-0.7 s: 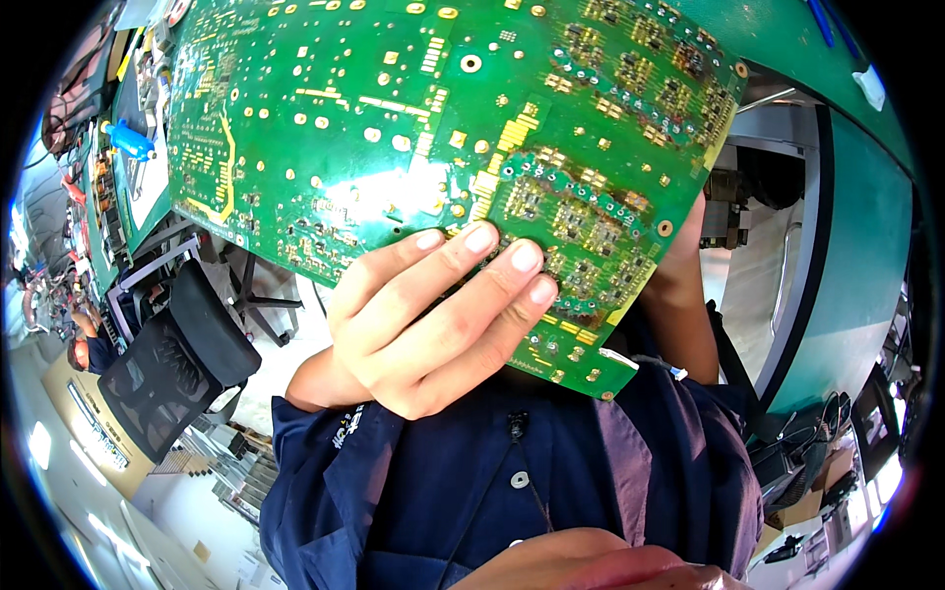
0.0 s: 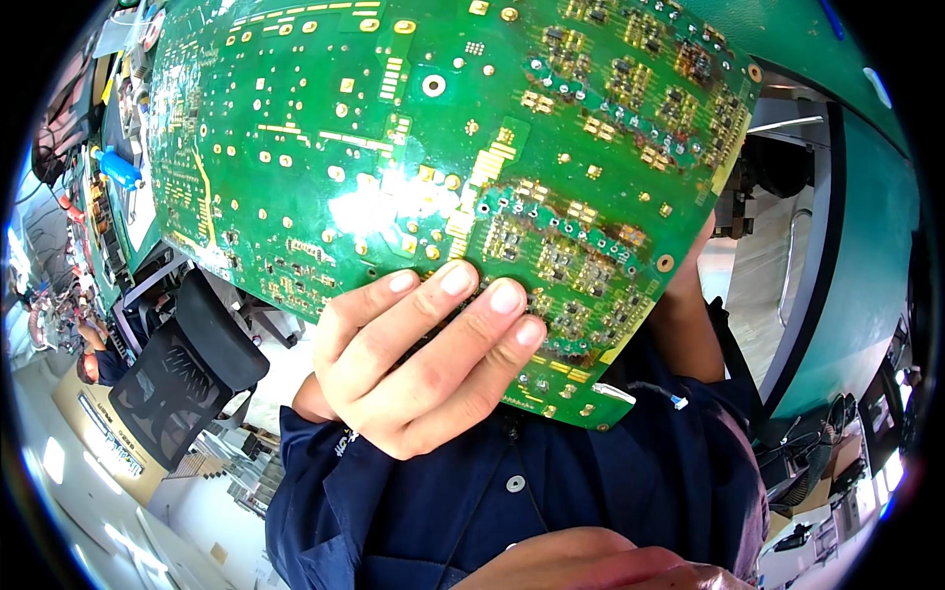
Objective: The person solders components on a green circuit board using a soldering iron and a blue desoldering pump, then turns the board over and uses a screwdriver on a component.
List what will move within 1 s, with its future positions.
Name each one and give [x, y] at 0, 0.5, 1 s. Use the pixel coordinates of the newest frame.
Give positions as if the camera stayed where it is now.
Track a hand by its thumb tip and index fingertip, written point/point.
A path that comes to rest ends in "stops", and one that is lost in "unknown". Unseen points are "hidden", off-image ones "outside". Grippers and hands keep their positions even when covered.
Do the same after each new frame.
orange-handled screwdriver: [760, 130] [761, 166] [761, 208]
right hand: [691, 147]/[642, 108] [683, 165]/[662, 118] [668, 154]/[653, 120]

